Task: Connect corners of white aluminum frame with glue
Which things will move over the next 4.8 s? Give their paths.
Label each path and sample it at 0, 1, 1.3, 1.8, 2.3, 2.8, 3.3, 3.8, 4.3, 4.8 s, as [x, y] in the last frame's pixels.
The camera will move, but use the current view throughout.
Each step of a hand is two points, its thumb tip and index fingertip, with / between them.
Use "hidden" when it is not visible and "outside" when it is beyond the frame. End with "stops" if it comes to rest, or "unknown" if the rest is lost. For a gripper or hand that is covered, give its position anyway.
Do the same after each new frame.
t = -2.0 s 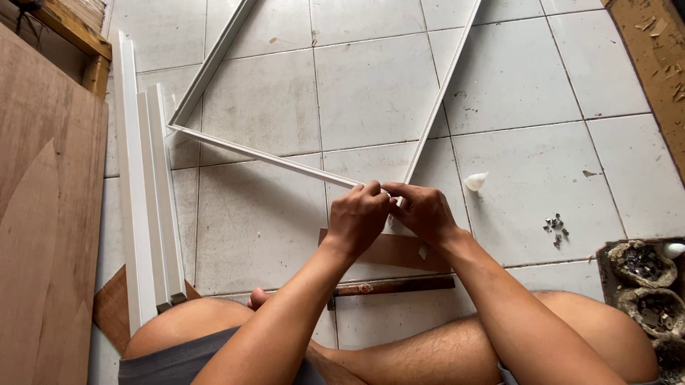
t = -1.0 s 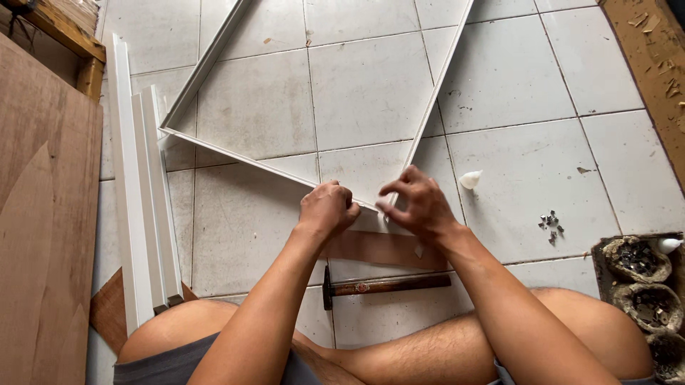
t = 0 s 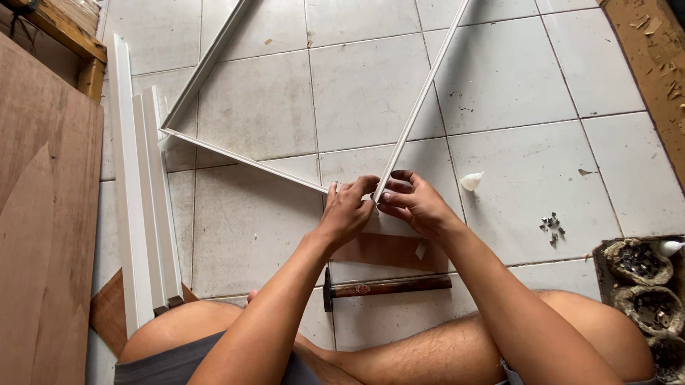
left hand: [368, 203]/[380, 182] [369, 198]/[388, 176] [368, 199]/[387, 177] [369, 200]/[386, 178] [368, 202]/[384, 179] [366, 217]/[369, 190] [383, 245]/[364, 216] [380, 230]/[363, 212] [384, 236]/[366, 212] [386, 240]/[367, 212]
right hand: [380, 195]/[390, 174] [381, 203]/[394, 180] [389, 190]/[404, 173] [383, 202]/[389, 192] [392, 183]/[399, 177] [376, 190]/[389, 202] [379, 208]/[392, 214] [378, 186]/[397, 201] [389, 190]/[377, 183] [390, 189]/[380, 188]

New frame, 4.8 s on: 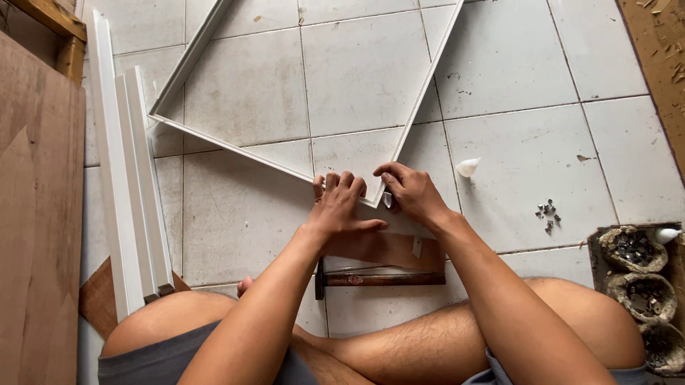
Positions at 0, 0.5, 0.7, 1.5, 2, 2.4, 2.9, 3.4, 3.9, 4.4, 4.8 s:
white aluminum frame: [310, 88] [327, 84] [327, 83] [326, 87] [323, 89] [322, 91] [319, 96] stops
right hand: [385, 175]/[375, 174] [386, 179]/[376, 181] [385, 178]/[376, 178] [382, 180]/[375, 182] [375, 182]/[374, 182] [372, 184]/[372, 183] [372, 188]/[373, 184] [395, 187]/[384, 163] [372, 194]/[369, 189] [384, 206]/[375, 192] [408, 197]/[407, 139]

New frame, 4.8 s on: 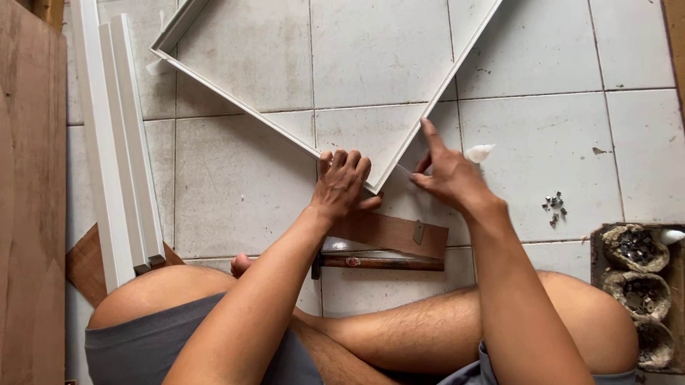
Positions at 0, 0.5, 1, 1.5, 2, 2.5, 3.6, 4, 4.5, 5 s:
white aluminum frame: [327, 68] [332, 47] [332, 54] [329, 66] [328, 67] [329, 68] [329, 67] [331, 62] [331, 58] [331, 56]
small white glue bottle: [478, 153] [481, 142] [402, 157] [394, 171] [394, 172] [395, 173] [393, 175] [420, 157] [467, 138] [467, 138]
right hand: [415, 180]/[419, 118] [470, 147]/[480, 136] [398, 165]/[387, 152] [400, 172]/[387, 170] [402, 173]/[387, 172] [402, 176]/[387, 176] [398, 177]/[384, 177] [413, 170]/[405, 154] [481, 146]/[480, 109] [392, 180]/[379, 170]

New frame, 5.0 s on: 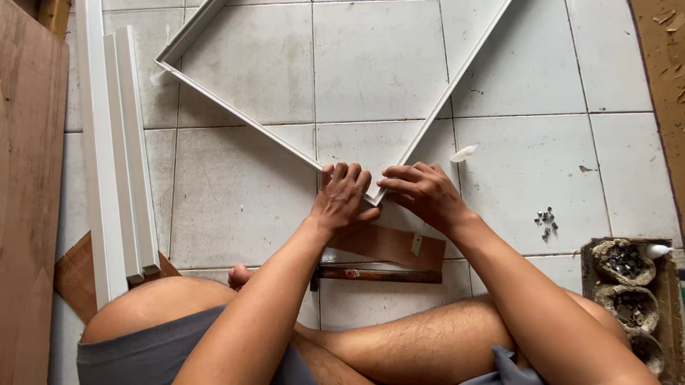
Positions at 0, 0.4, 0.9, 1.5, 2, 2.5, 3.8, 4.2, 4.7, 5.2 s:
white aluminum frame: [334, 73] [335, 73] [336, 76] [334, 78] [334, 78] [334, 78] [341, 73] [353, 42] [354, 39] [350, 47]
small white glue bottle: [463, 154] [463, 154] [463, 154] [463, 154] [463, 154] [463, 154] [463, 154] [463, 154] [501, 171] [502, 174]
left hand: [383, 211]/[361, 190] [363, 212]/[359, 191] [364, 206]/[361, 191] [366, 206]/[363, 194] [367, 207]/[363, 196] [367, 206]/[366, 195] [371, 207]/[369, 192] [367, 211]/[365, 194] [367, 211]/[335, 199] [357, 191]/[308, 175]
right hand: [391, 192]/[379, 182] [383, 195]/[376, 189] [382, 199]/[378, 189] [380, 199]/[377, 189] [380, 199]/[377, 189] [379, 201]/[376, 189] [383, 203]/[380, 190] [452, 163]/[462, 143] [489, 179]/[504, 173] [420, 187]/[415, 177]

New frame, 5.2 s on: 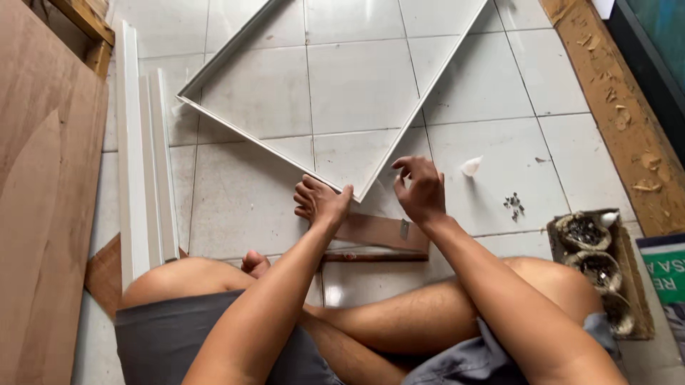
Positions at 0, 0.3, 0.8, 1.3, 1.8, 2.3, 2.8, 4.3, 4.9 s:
white aluminum frame: [337, 75] [334, 45] [362, 72] [366, 74] [334, 47] [324, 42] [338, 32] [291, 15] [282, 20]
bundle of white aluminum strips: [146, 166] [146, 166] [146, 166] [120, 159] [126, 155] stops
left hand: [350, 189]/[308, 180] [299, 174]/[262, 156] [232, 174]/[213, 143] [169, 159]/[155, 172] [194, 166]/[167, 165] [200, 178]/[174, 171] [199, 176]/[173, 170] [302, 135]/[296, 111] [296, 151]/[302, 137]
right hand: [401, 179]/[395, 169] [408, 147]/[404, 126] [441, 126]/[441, 108] [454, 124]/[468, 119] [387, 123]/[401, 122] [461, 119]/[480, 121] [458, 117]/[478, 118] [322, 147]/[323, 151] [417, 54]/[422, 54]

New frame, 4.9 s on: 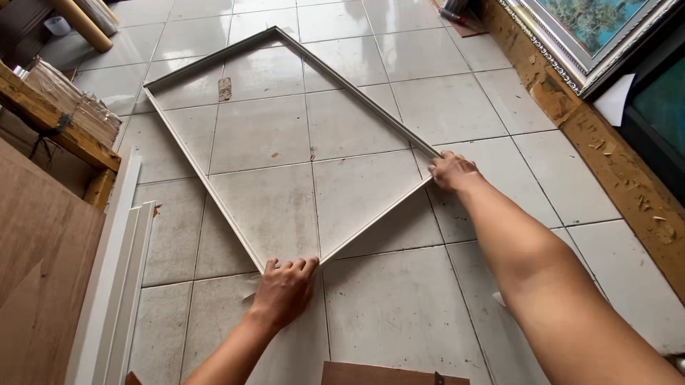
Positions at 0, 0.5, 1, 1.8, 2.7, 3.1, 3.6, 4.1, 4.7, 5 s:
white aluminum frame: [289, 144] [318, 158] [336, 185] [327, 183] [327, 199] stops
left hand: [306, 280]/[313, 263] [271, 288]/[280, 267] [314, 324]/[319, 295] [394, 324]/[401, 321] [391, 326]/[399, 323] [394, 322]/[398, 311] [394, 324]/[401, 318] [396, 326]/[402, 312] [396, 322]/[403, 315] [391, 326]/[401, 313]
right hand: [429, 164]/[432, 161] [446, 239]/[452, 258] [418, 326]/[410, 321] [424, 322]/[419, 311] [427, 312]/[422, 307] [427, 310]/[419, 305] [419, 309]/[407, 304] [417, 306]/[410, 302] [418, 303]/[413, 299] [412, 307]/[406, 304]

